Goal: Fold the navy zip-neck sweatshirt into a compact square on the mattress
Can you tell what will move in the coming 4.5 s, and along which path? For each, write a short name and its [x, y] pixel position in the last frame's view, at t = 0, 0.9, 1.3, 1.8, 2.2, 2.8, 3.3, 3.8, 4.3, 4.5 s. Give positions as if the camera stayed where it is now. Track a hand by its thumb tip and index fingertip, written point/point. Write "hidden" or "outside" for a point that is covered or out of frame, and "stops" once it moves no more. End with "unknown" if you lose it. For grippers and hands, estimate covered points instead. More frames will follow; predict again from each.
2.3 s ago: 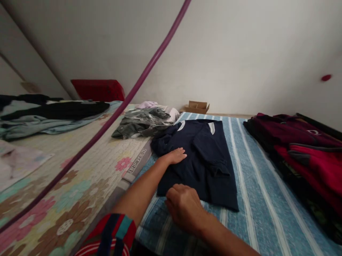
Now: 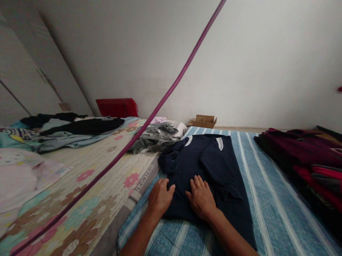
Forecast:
navy zip-neck sweatshirt: [204, 178] [202, 171] [207, 166] [219, 171] [220, 176] [221, 174] [221, 173] [220, 174] [220, 172] [222, 176]
left hand: [172, 184]/[170, 182] [169, 196]/[169, 195] [186, 191]/[189, 184] [208, 207]/[212, 202] [206, 213]/[213, 200] [204, 220]/[210, 221] [205, 221]/[211, 224] [201, 220]/[205, 229] [211, 180]/[211, 179] [217, 166]/[212, 164]
right hand: [187, 191]/[191, 180] [164, 165]/[162, 162] [205, 122]/[204, 120] [250, 139]/[251, 137] [252, 146]/[252, 145] [232, 162]/[231, 161] [222, 187]/[219, 189] [214, 228]/[210, 230] [229, 182]/[225, 185] [236, 166]/[234, 168]

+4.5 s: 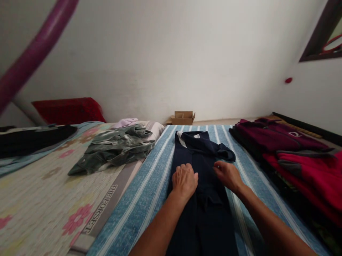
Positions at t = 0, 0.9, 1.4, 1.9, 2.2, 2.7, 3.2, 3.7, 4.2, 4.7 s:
navy zip-neck sweatshirt: [201, 183] [196, 172] [203, 167] [199, 170] [199, 176] [197, 174] stops
left hand: [195, 174]/[190, 172] [187, 171]/[188, 172] unknown
right hand: [215, 168]/[213, 171] [197, 170]/[196, 162] [185, 182]/[180, 167] [199, 175]/[194, 175] [216, 180]/[212, 182] [203, 185]/[202, 190] [208, 173]/[210, 177] stops

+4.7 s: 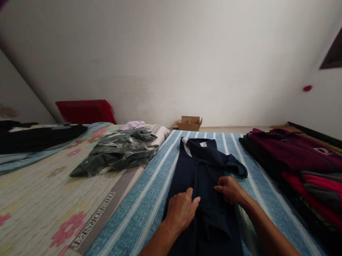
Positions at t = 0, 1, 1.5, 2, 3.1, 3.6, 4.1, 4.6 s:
navy zip-neck sweatshirt: [202, 189] [204, 195] [205, 195] [204, 197] [202, 197] [201, 193] stops
left hand: [198, 198]/[193, 195] [200, 198]/[194, 194] [201, 198]/[194, 195] [189, 185]/[187, 188] [179, 190]/[174, 193] stops

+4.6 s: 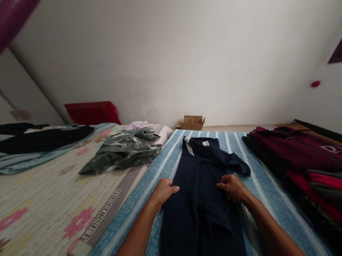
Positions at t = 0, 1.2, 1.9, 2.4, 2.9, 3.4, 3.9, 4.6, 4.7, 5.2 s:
navy zip-neck sweatshirt: [202, 188] [203, 192] [203, 191] [201, 180] [201, 174] [200, 171] [201, 172] [198, 172] stops
left hand: [181, 187]/[176, 190] [181, 188]/[178, 190] [180, 189]/[176, 192] [177, 192]/[171, 194] [175, 195]/[169, 196] [194, 144]/[192, 141] [196, 146]/[191, 142] [188, 140]/[190, 141] [188, 140]/[189, 140] [186, 139]/[187, 135]
right hand: [219, 185]/[221, 189] [219, 184]/[222, 188] [219, 185]/[222, 189] [194, 146]/[197, 144] [203, 148]/[204, 150] [203, 147]/[203, 149] [203, 146]/[204, 148] stops

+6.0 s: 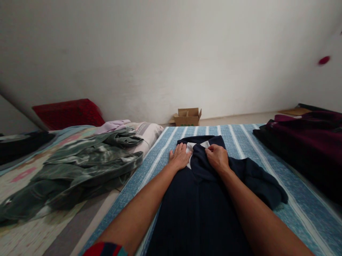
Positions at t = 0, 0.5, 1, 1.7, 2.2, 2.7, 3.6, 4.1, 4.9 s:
navy zip-neck sweatshirt: [199, 192] [202, 202] [208, 221] outside outside outside outside outside outside
left hand: [190, 152]/[186, 145] [192, 165]/[190, 157] [183, 179]/[184, 169] outside/[185, 220] outside outside outside outside unknown
right hand: [207, 148]/[206, 152] [209, 150]/[208, 151] [208, 169]/[205, 164] outside unknown

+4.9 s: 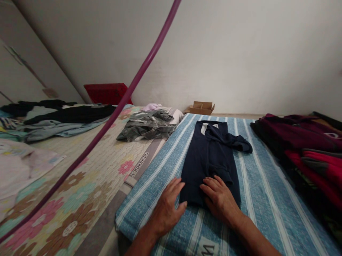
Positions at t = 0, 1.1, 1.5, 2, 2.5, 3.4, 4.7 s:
navy zip-neck sweatshirt: [211, 161] [210, 160] [209, 160] [210, 161] [210, 162] [210, 152] [210, 150]
left hand: [181, 202]/[185, 184] [186, 192]/[192, 192] [185, 192]/[193, 190] [183, 197]/[192, 197] [198, 185]/[201, 174] [203, 131]/[206, 131] [210, 128]/[207, 127]
right hand: [208, 195]/[199, 188] [205, 184]/[198, 179] [204, 172]/[200, 172] [205, 172]/[203, 174] [213, 165]/[208, 163] [234, 139]/[242, 137] unknown

